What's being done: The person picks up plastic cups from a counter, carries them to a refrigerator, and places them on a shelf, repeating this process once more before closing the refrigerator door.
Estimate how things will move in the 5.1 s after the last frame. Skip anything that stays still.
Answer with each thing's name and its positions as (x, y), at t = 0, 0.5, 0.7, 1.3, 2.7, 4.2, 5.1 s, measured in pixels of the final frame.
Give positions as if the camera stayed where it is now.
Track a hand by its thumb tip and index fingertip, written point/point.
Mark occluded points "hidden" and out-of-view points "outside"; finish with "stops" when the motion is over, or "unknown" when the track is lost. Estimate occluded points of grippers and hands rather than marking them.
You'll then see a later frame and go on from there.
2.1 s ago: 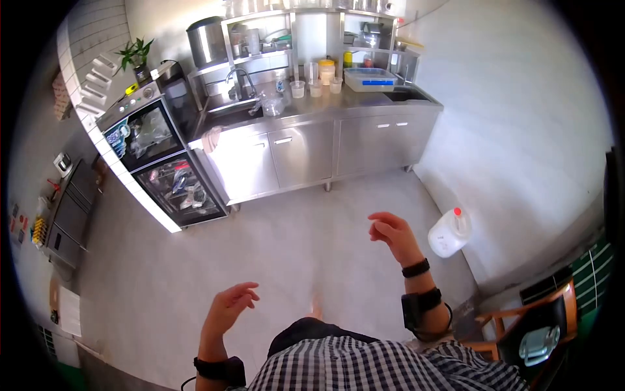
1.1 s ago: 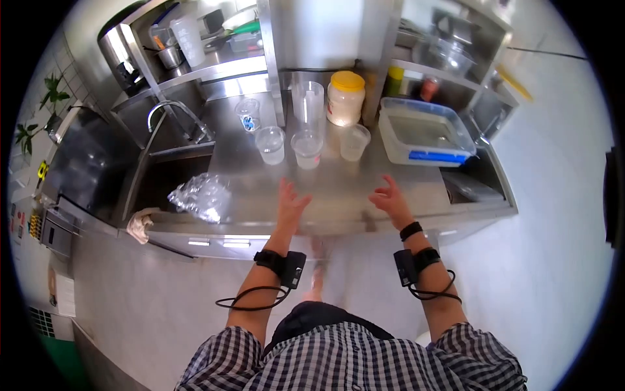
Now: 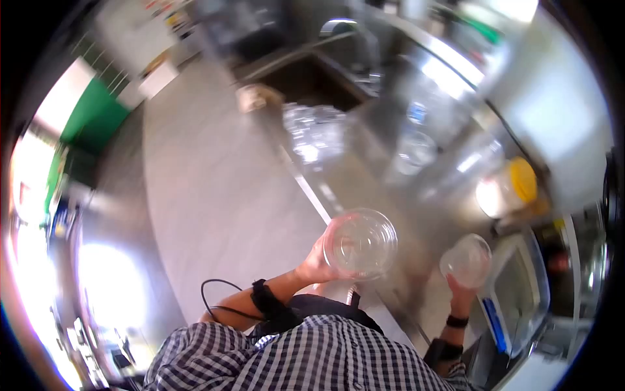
clear lidded plastic cup: (466, 261) (207, 246) (144, 229) (74, 232) (52, 245) (56, 311) hidden
clear lidded plastic cup with pink label: (358, 244) (125, 294) (108, 292) (79, 293) (54, 273) (56, 317) (66, 351)
left hand: (358, 278)/(352, 217) (134, 310)/(120, 282) (117, 301)/(104, 287) (81, 286)/(79, 295) (54, 269)/(54, 275) (55, 313)/(57, 320) (65, 349)/(66, 352)
right hand: (447, 274)/(477, 255) (202, 269)/(211, 230) (142, 246)/(144, 215) (75, 239)/(72, 229) (52, 247)/(51, 244) (56, 309)/(55, 310) unknown

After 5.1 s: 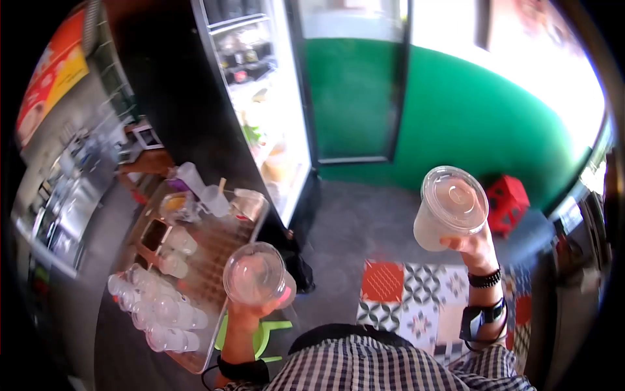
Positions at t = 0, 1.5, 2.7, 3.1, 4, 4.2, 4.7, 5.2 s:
clear lidded plastic cup: (450, 208) (181, 67) (173, 84) (173, 84) (173, 84) (173, 84) hidden hidden
clear lidded plastic cup with pink label: (259, 277) (258, 100) (247, 75) (243, 61) (180, 79) (178, 81) hidden hidden
left hand: (281, 303)/(255, 260) (271, 93)/(238, 109) (262, 72)/(239, 78) (255, 58)/(227, 67) (268, 112)/(241, 124) (263, 111)/(238, 122) (246, 127)/(237, 133) (363, 285)/(350, 288)
right hand: (446, 244)/(453, 185) (174, 78)/(178, 72) (249, 66)/(231, 67) (250, 69)/(237, 61) (178, 87)/(183, 76) (175, 90)/(182, 79) (207, 55)/(204, 56) (261, 196)/(267, 199)

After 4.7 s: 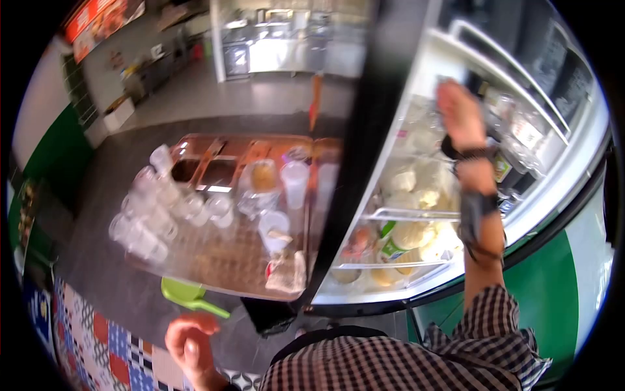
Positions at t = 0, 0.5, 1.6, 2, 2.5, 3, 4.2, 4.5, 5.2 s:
left hand: (192, 348)/(194, 327) outside (39, 273)/(40, 272) (62, 169)/(63, 167) (96, 114)/(98, 114) (170, 64)/(172, 63) (238, 35)/(239, 35) (243, 36)/(243, 36) (260, 32)/(260, 32)
right hand: (445, 87)/(441, 83) (204, 341)/(205, 347) (43, 225)/(44, 229) (94, 155)/(94, 157) (138, 93)/(137, 95) (200, 68)/(201, 70) (273, 38)/(273, 39) (275, 32)/(275, 33) (290, 37)/(295, 36)

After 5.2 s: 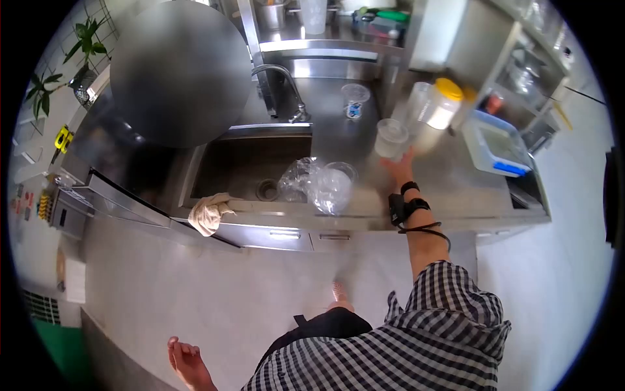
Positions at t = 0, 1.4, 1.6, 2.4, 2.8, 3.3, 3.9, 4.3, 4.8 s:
clear lidded plastic cup with blue logo: (391, 139) (173, 363) outside hidden hidden hidden hidden hidden hidden
right hand: (381, 160)/(409, 145) (192, 375)/(174, 341) outside unknown

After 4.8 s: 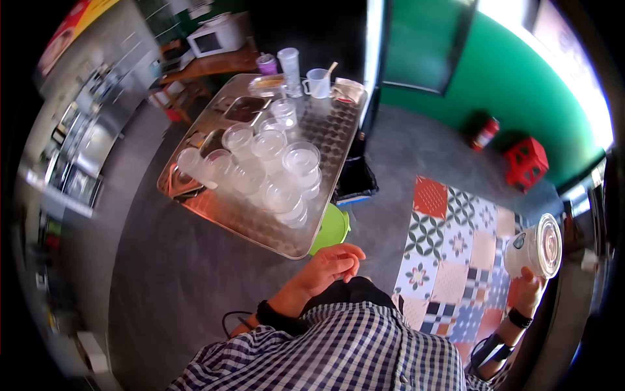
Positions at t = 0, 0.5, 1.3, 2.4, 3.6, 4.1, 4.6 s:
clear lidded plastic cup with blue logo: (533, 248) (496, 71) outside outside outside outside outside
left hand: (351, 264)/(363, 259) (419, 126)/(423, 121) (405, 59)/(400, 56) (390, 46)/(385, 46) (381, 46)/(376, 46) (382, 44)/(377, 44) (378, 34)/(375, 34)
right hand: (526, 271)/(536, 253) (501, 78)/(497, 62) outside outside outside outside outside

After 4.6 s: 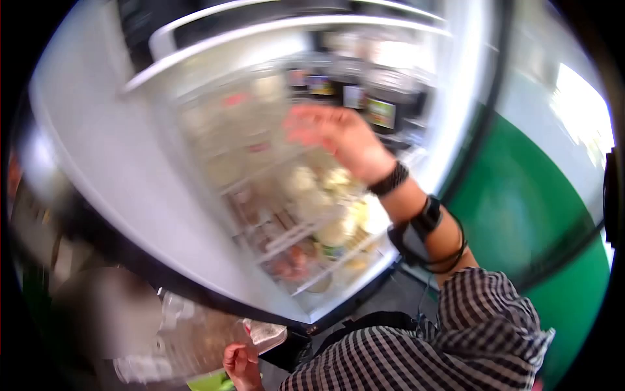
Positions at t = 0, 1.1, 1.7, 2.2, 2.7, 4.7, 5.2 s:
black-framed glass refrigerator door: (532, 181) (533, 251) outside hidden hidden hidden hidden
left hand: (243, 352)/(243, 346) outside unknown
right hand: (313, 119)/(303, 117) (580, 278)/(580, 270) outside outside unknown

